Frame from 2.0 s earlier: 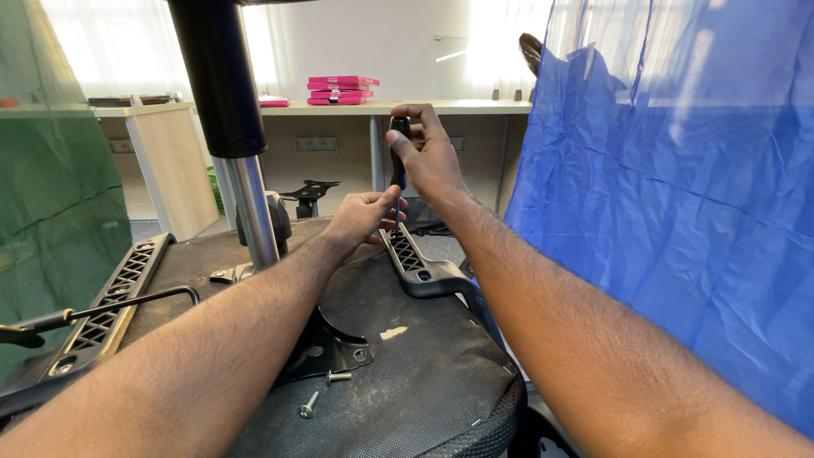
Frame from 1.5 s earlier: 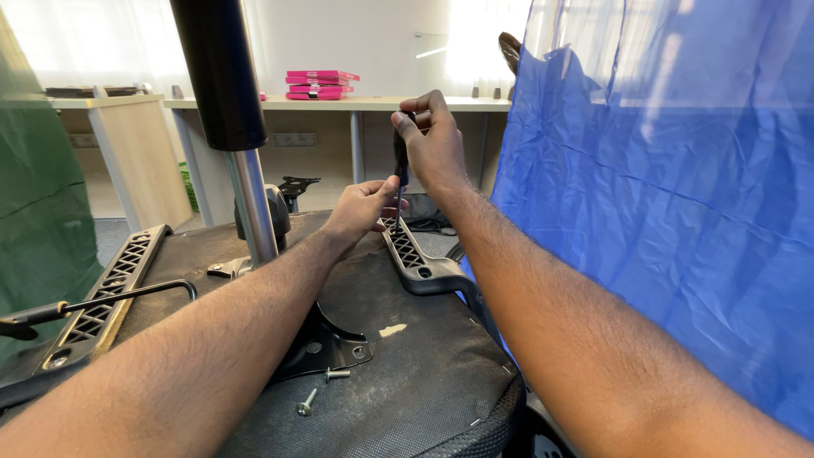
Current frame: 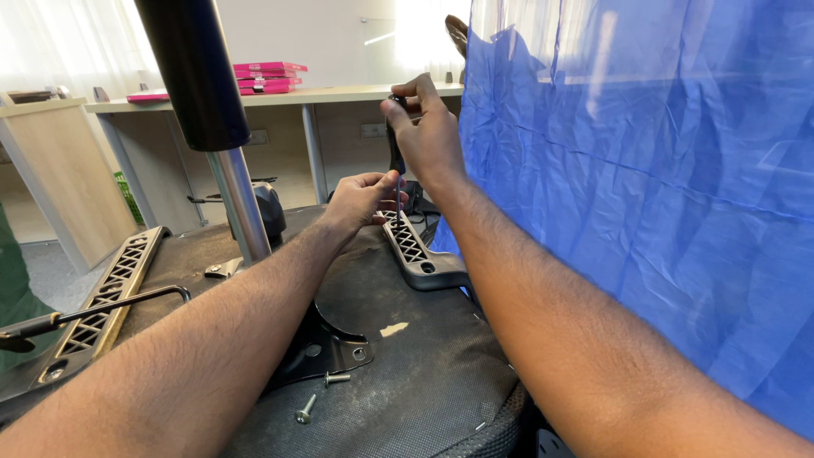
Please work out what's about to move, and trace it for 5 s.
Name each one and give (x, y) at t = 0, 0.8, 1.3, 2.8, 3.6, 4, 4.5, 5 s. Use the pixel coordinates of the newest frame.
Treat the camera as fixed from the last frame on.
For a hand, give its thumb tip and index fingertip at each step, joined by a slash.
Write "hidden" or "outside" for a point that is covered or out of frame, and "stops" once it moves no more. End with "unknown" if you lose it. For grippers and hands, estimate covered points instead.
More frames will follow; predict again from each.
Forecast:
black-handled screwdriver: (396, 150) (396, 153) (393, 155) (398, 151) (446, 169) (418, 159) (415, 162) (437, 174)
left hand: (396, 172)/(403, 186) (406, 178)/(407, 195) (394, 176)/(404, 196) (395, 174)/(398, 195) (388, 217)/(386, 221) (384, 218)/(387, 221) (389, 219)/(386, 222) (393, 224)/(389, 224)
right hand: (386, 104)/(400, 94) (373, 120)/(394, 104) (386, 114)/(378, 100) (386, 127)/(394, 96) (463, 140)/(478, 118) (418, 128)/(425, 101) (413, 132)/(423, 100) (451, 143)/(465, 120)

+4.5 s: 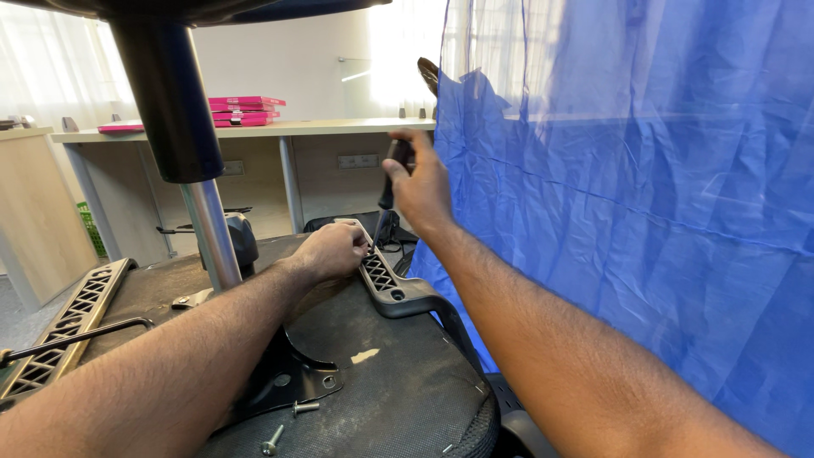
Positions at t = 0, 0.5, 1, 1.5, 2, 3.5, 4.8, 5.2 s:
black-handled screwdriver: (388, 191) (410, 202) (436, 228) (435, 240) (442, 231) (421, 261) (560, 255) (577, 322)
chair armrest with lattice bracket: (388, 284) (388, 284) (388, 284) (388, 284) (388, 284) (381, 296) (517, 295) (523, 331)
left hand: (364, 246)/(361, 249) (368, 250)/(364, 251) (373, 249)/(366, 247) (376, 248)/(365, 248) (363, 242)/(360, 245) (336, 286)/(340, 287) (496, 303)/(478, 269) (495, 352)/(478, 317)
right hand: (386, 163)/(394, 134) (422, 173)/(434, 152) (459, 211)/(474, 206) (464, 221)/(457, 233) (477, 205)/(476, 219) (392, 254)/(387, 273) (537, 243)/(538, 230) (558, 307)/(553, 316)

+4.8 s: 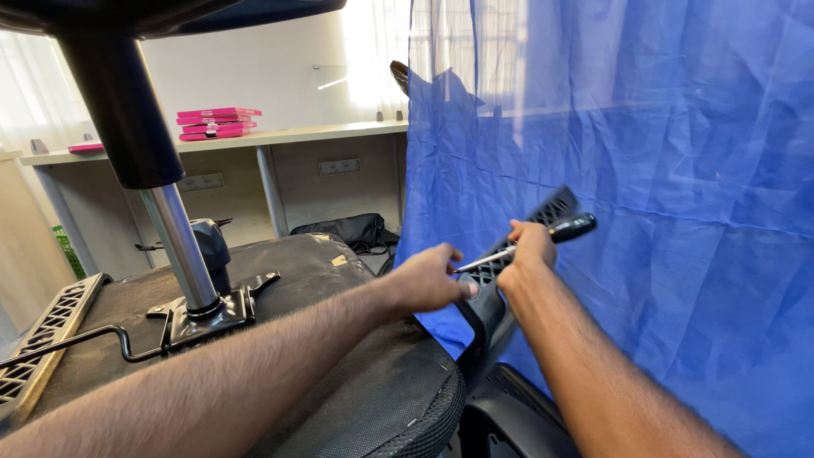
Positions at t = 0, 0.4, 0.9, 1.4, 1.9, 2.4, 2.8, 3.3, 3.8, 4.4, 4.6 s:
black-handled screwdriver: (534, 242) (555, 306) (524, 271) (307, 232) (175, 277) (246, 295) (128, 277) outside (4, 281) (15, 276) (12, 273)
chair armrest with lattice bracket: (492, 280) (503, 317) (493, 365) hidden hidden hidden hidden hidden hidden hidden hidden
silver screw with washer: (281, 404) (281, 404) (281, 404) (281, 404) (281, 404) (281, 404) (138, 445) outside stops
left hand: (473, 290)/(456, 259) (474, 335)/(458, 304) (456, 324)/(437, 296) (289, 300)/(281, 280) (42, 393)/(59, 382) outside/(234, 409) (121, 423)/(144, 371) (18, 354)/(39, 352) (16, 450)/outside (158, 398)/(168, 374) (15, 371)/(13, 366)
right hand: (512, 232)/(513, 220) (536, 293)/(533, 302) (505, 260)/(502, 251) (269, 212)/(276, 218) (100, 243)/(139, 250) (207, 234)/(220, 253) (75, 201)/(97, 209) outside outside outside outside/(3, 165)

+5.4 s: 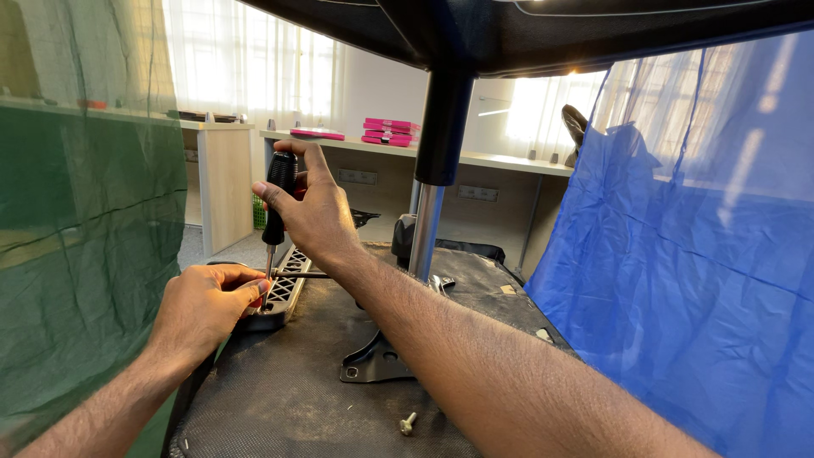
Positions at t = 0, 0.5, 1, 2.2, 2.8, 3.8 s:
left hand: (263, 285)/(266, 285) (258, 281)/(261, 282) (261, 189)/(283, 194) (275, 202)/(295, 214) (265, 204)/(285, 213) (264, 209)/(289, 214)
right hand: (259, 184)/(279, 147) (260, 182)/(286, 157) (274, 182)/(280, 159) (289, 176)/(286, 159) (275, 179)/(278, 160) (281, 178)/(275, 161)

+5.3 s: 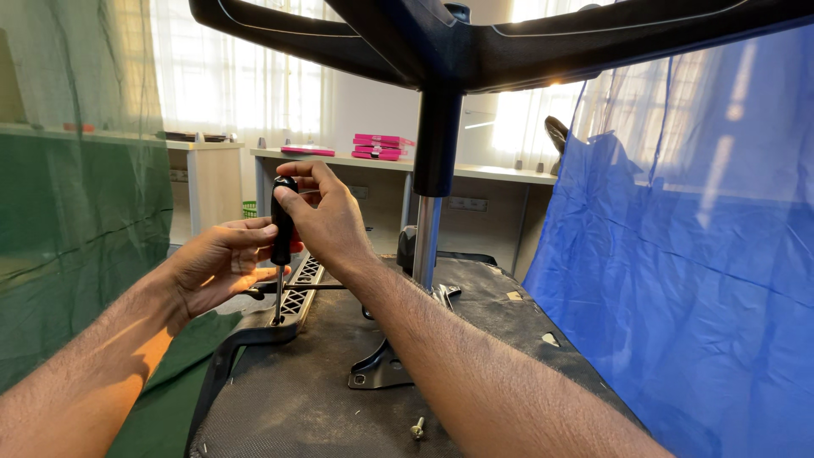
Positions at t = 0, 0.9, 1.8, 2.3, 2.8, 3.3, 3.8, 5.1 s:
left hand: (274, 225)/(294, 227) (278, 221)/(295, 223) (293, 233)/(298, 229) (281, 223)/(296, 229) (271, 214)/(291, 223) (281, 219)/(295, 223) (285, 229)/(295, 228) (281, 218)/(298, 230)

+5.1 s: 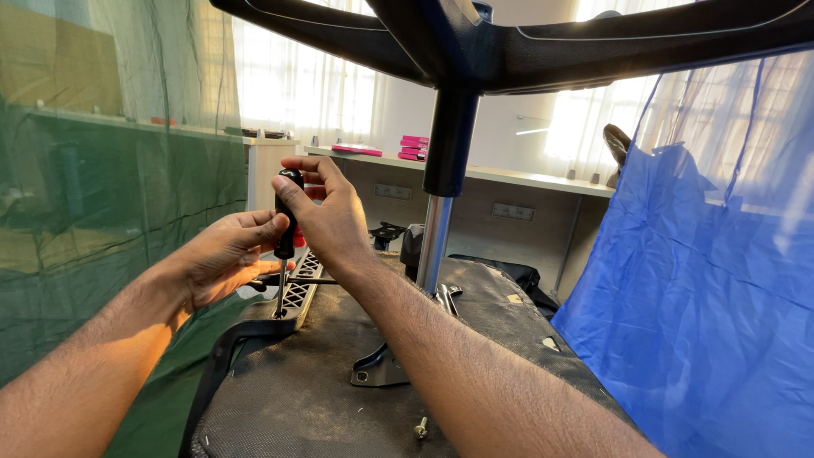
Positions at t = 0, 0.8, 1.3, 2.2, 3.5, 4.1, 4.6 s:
left hand: (280, 215)/(300, 228) (276, 224)/(291, 229) (252, 199)/(290, 214) (268, 212)/(293, 221) (291, 235)/(296, 234) (288, 237)/(298, 236) (283, 224)/(302, 238)
right hand: (281, 182)/(285, 167) (268, 185)/(276, 173) (270, 185)/(265, 170) (278, 186)/(281, 170) (263, 193)/(279, 175) (277, 194)/(288, 180) (286, 193)/(282, 174)

